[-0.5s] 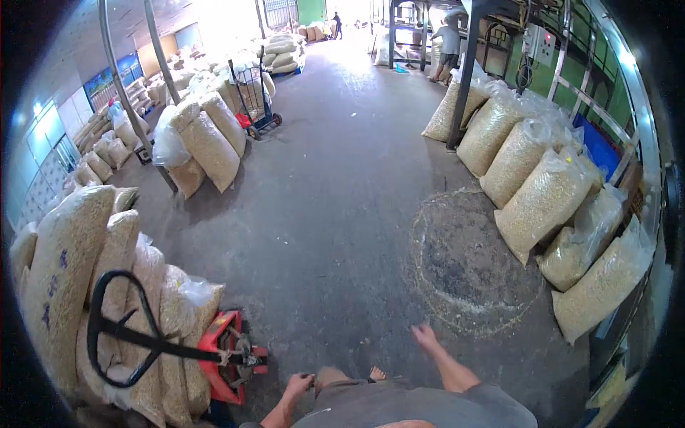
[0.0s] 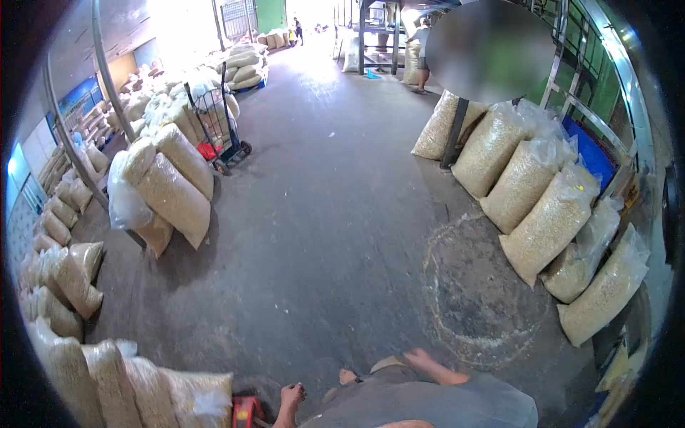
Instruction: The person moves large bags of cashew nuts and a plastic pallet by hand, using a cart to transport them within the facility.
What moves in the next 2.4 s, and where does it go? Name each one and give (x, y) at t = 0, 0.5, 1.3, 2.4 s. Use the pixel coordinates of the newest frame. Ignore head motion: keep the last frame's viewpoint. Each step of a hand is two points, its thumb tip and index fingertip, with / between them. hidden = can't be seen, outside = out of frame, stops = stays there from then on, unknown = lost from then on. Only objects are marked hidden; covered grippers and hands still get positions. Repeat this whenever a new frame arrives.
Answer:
metal hand truck: (217, 131) (217, 131) (217, 131) (203, 92)
left hand: (300, 383)/(303, 388) (260, 283)/(261, 289) (211, 153)/(212, 157) (206, 113)/(202, 117)
right hand: (404, 354)/(408, 359) (353, 264)/(358, 271) (279, 178)/(282, 185) (218, 61)/(223, 60)

